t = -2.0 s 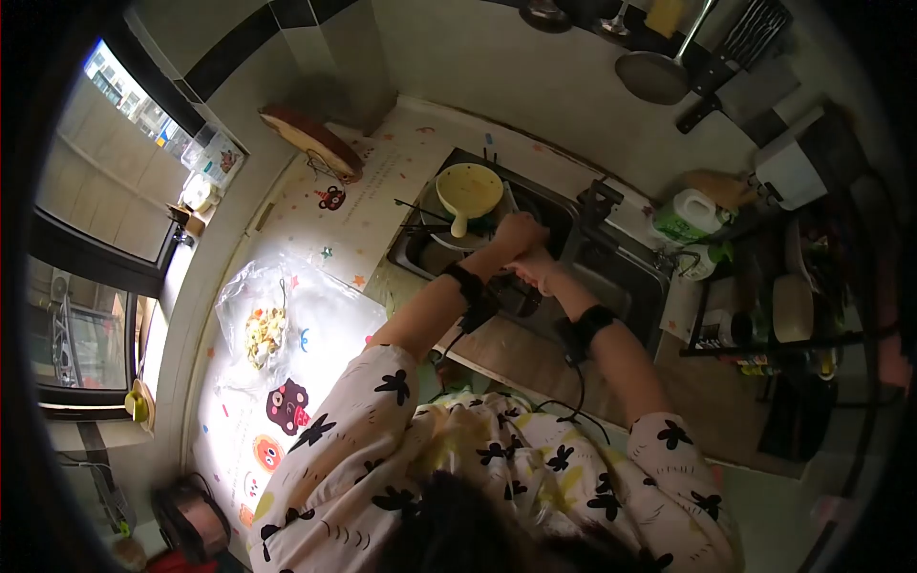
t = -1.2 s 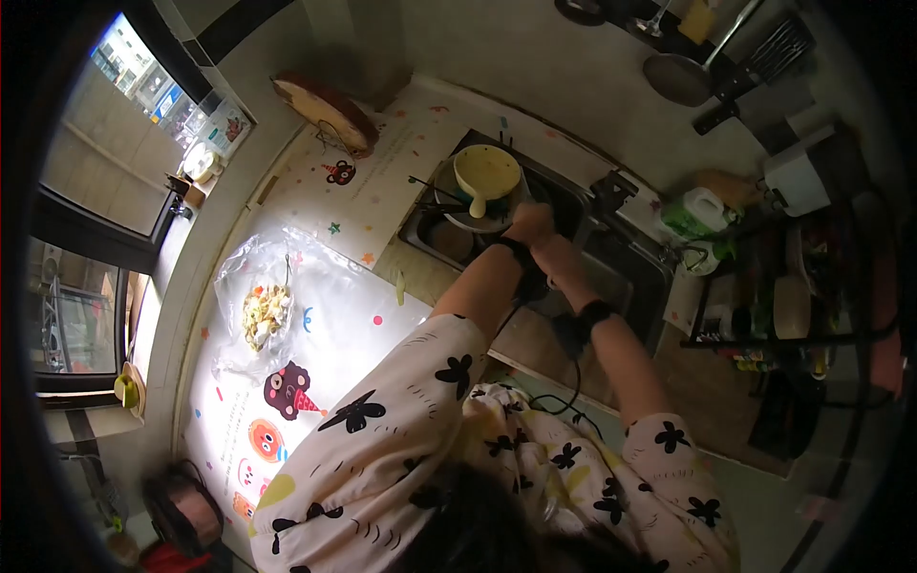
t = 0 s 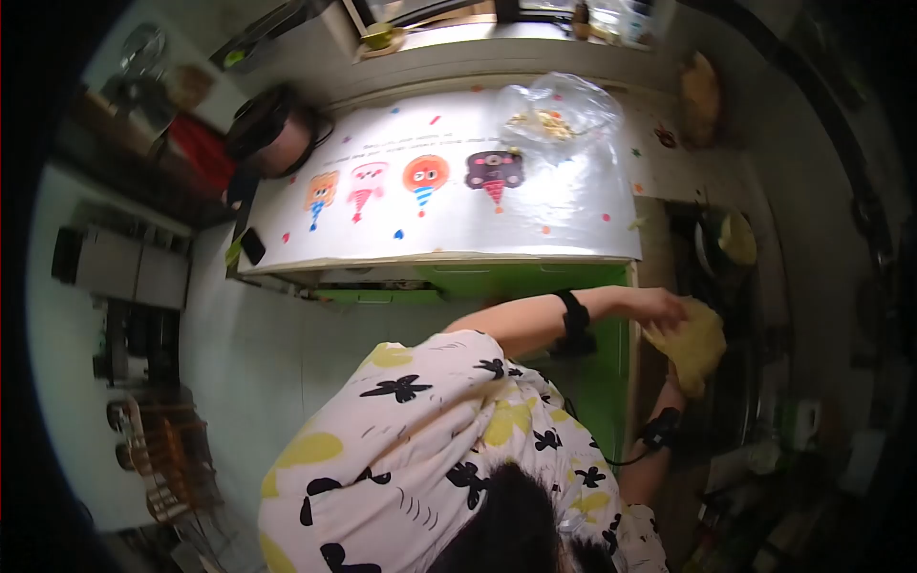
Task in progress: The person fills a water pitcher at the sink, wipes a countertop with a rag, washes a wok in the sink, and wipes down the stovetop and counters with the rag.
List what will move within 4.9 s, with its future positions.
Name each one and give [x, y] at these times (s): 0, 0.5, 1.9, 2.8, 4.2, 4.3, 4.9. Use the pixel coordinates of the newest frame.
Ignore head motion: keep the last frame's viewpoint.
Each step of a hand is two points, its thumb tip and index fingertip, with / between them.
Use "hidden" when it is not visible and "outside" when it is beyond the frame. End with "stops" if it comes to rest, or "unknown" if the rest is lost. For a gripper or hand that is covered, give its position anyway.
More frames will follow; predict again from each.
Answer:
yellow rag: [691, 341] [444, 205] [586, 204] [629, 184] [398, 152] [488, 132] [698, 265]
clear plastic bag of food scraps: [552, 120] [552, 120] [552, 120] [554, 95] [277, 107] [296, 101] [323, 91]
left hand: [666, 328]/[681, 326] [364, 256]/[361, 264] [374, 236]/[372, 248] [518, 11]/[527, 21] [186, 71]/[201, 68] [199, 60]/[213, 58] [192, 29]/[217, 27]
right hand: [674, 358]/[674, 347] [417, 220]/[414, 212] [575, 210]/[583, 193] [652, 167]/[655, 168] [391, 169]/[391, 151] [476, 150]/[481, 130] [692, 253]/[701, 247]

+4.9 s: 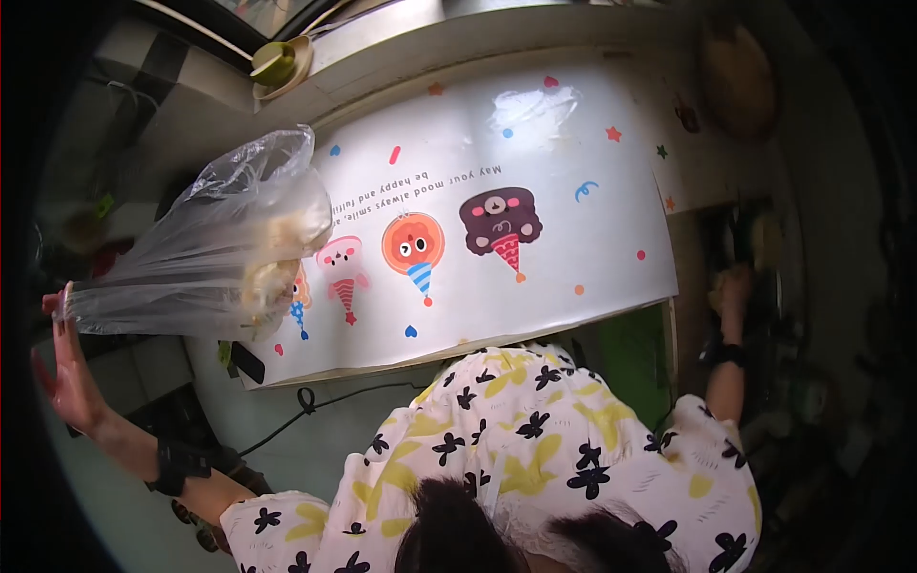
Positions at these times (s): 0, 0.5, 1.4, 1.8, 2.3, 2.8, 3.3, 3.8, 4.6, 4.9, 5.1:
yellow rag: [728, 284] [309, 255] [557, 95] [708, 287] [587, 213] [307, 350] [287, 178] [428, 208] [692, 297] [671, 146] [650, 85]
clear plastic bag of food scraps: [236, 244] [180, 313] [213, 299] [238, 220] [227, 321] [182, 400] [184, 391] [250, 272] [462, 77] [441, 98] [447, 95]
right hand: [722, 272]/[730, 261] [330, 279]/[314, 262] [548, 111]/[558, 92] [714, 271]/[715, 260] [595, 224]/[592, 207] [310, 365]/[295, 358] [271, 195]/[267, 184] unknown

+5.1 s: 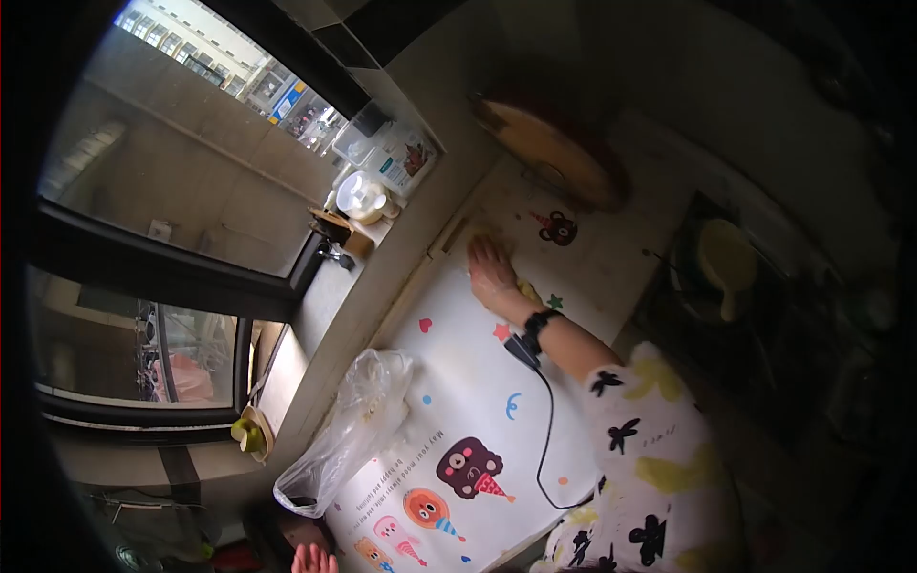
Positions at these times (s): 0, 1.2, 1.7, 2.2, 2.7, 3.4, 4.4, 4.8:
yellow rag: [489, 252] [653, 328] [589, 280] [567, 220] [577, 159] [654, 137] [763, 225] [673, 174]
round wooden cutting board: [550, 149] [550, 149] [555, 152] [497, 168] [483, 196] [534, 155] [544, 157] [544, 157]
left hand: [296, 558]/[304, 543] [510, 239]/[528, 237] [539, 154]/[556, 164] [475, 224]/[492, 221] [441, 253]/[461, 239] [511, 163]/[525, 157] [536, 309]/[495, 289] [550, 358]/[497, 317]
right hand: [480, 267]/[476, 243] [645, 317]/[641, 302] [580, 325]/[582, 293] [543, 246]/[539, 217] [568, 181]/[579, 160] [634, 138]/[649, 128] [758, 209]/[766, 211] [665, 172]/[660, 162]

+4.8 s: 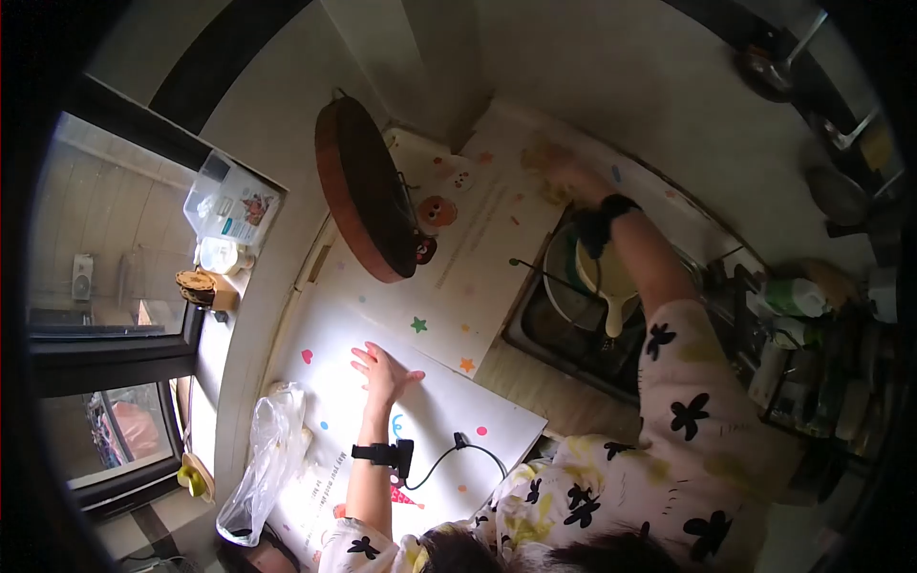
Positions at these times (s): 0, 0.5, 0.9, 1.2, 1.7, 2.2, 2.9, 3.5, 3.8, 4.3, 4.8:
yellow rag: [546, 168] [526, 193] [481, 233] [472, 327] [562, 408] [580, 389] [673, 433] [749, 476] [767, 468] [761, 453] [788, 508]
left hand: [422, 379]/[365, 345] [423, 379]/[366, 344] [422, 379]/[366, 342] [423, 379]/[366, 343] [495, 435]/[483, 401] [498, 454]/[466, 414] [502, 450]/[473, 407] [630, 461]/[635, 428] [620, 435]/[644, 413] [634, 433]/[647, 414] [658, 477]/[652, 457]
right hand: [536, 167]/[531, 155] [531, 219]/[526, 212] [457, 285]/[450, 282] [486, 371]/[483, 365] [553, 412]/[551, 406] [577, 384]/[570, 384] [660, 439]/[668, 428] [738, 477]/[744, 478] [763, 470]/[771, 474] [747, 457]/[757, 448] [792, 501]/[792, 494]

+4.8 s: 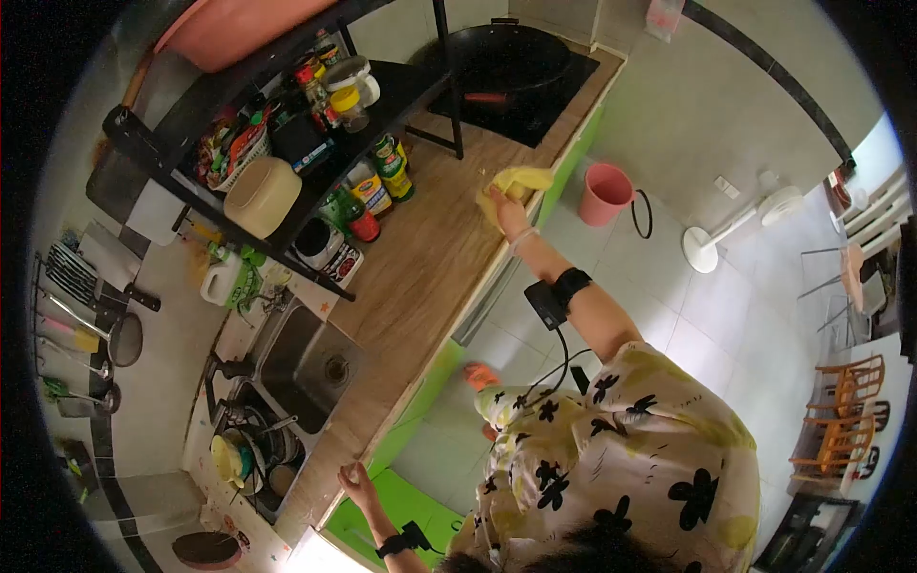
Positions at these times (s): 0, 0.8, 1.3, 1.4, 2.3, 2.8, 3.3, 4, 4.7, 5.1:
yellow rag: [512, 191] [432, 199] [450, 173] [476, 157] [468, 176] [372, 285] [418, 219] [288, 325] [302, 290] [307, 294]
left hand: [357, 464]/[343, 463] [415, 413]/[403, 418] [423, 388]/[410, 398] [431, 396]/[418, 407] [416, 392]/[385, 410] [418, 384]/[394, 400] [396, 392]/[388, 392] [343, 434]/[335, 429] [357, 449]/[337, 440] [359, 451]/[339, 439]
right hand: [492, 190]/[488, 189] [431, 216]/[429, 200] [452, 169]/[449, 168] [469, 167]/[467, 159] [456, 193]/[449, 182] [369, 269]/[364, 278] [424, 237]/[416, 226] [291, 301]/[294, 293] [303, 307]/[288, 294] [308, 305]/[298, 282]

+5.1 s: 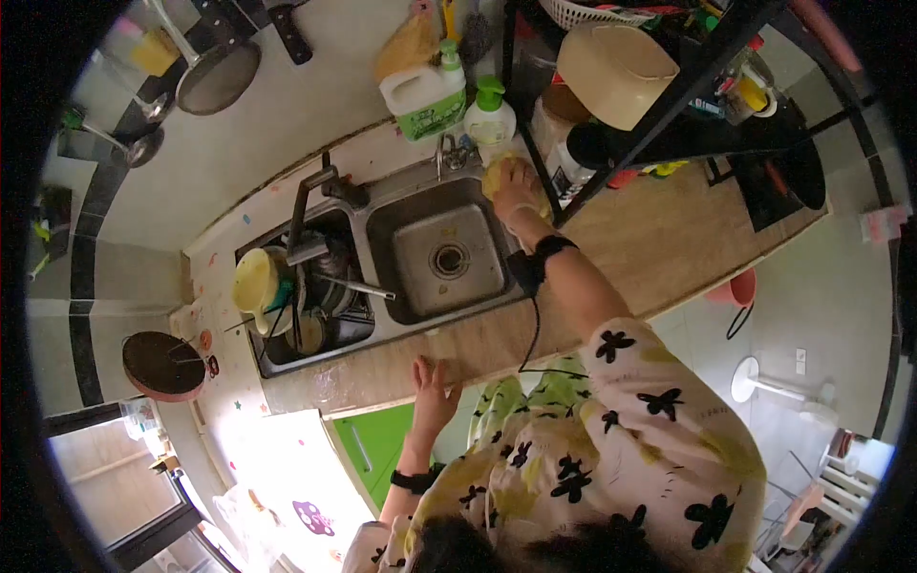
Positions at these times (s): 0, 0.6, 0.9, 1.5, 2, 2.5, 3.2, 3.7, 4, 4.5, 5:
yellow rag: [509, 180] [509, 334] [486, 268] [445, 309] [528, 253] [618, 277] [673, 277] [577, 294] [570, 282] [705, 233] [780, 249]
long metal-handled utensil: [364, 288] [364, 288] [364, 288] [354, 287] [336, 306] [318, 315] hidden hidden hidden hidden hidden
left hand: [457, 387]/[443, 362] [461, 385]/[451, 362] [461, 385]/[447, 362] [402, 303]/[394, 293] [380, 330]/[374, 329] [354, 350]/[345, 356] [497, 314]/[478, 282] [550, 260]/[578, 264] [556, 252]/[581, 260] [705, 210]/[702, 213] [781, 261]/[769, 250]
right hand: [501, 192]/[508, 160] [522, 333]/[500, 329] [496, 269]/[489, 267] [454, 315]/[445, 318] [539, 246]/[523, 234] [634, 265]/[636, 245] [682, 260]/[682, 252] [606, 286]/[598, 264] [738, 276]/[732, 264] [726, 232]/[704, 226] [785, 241]/[775, 238]

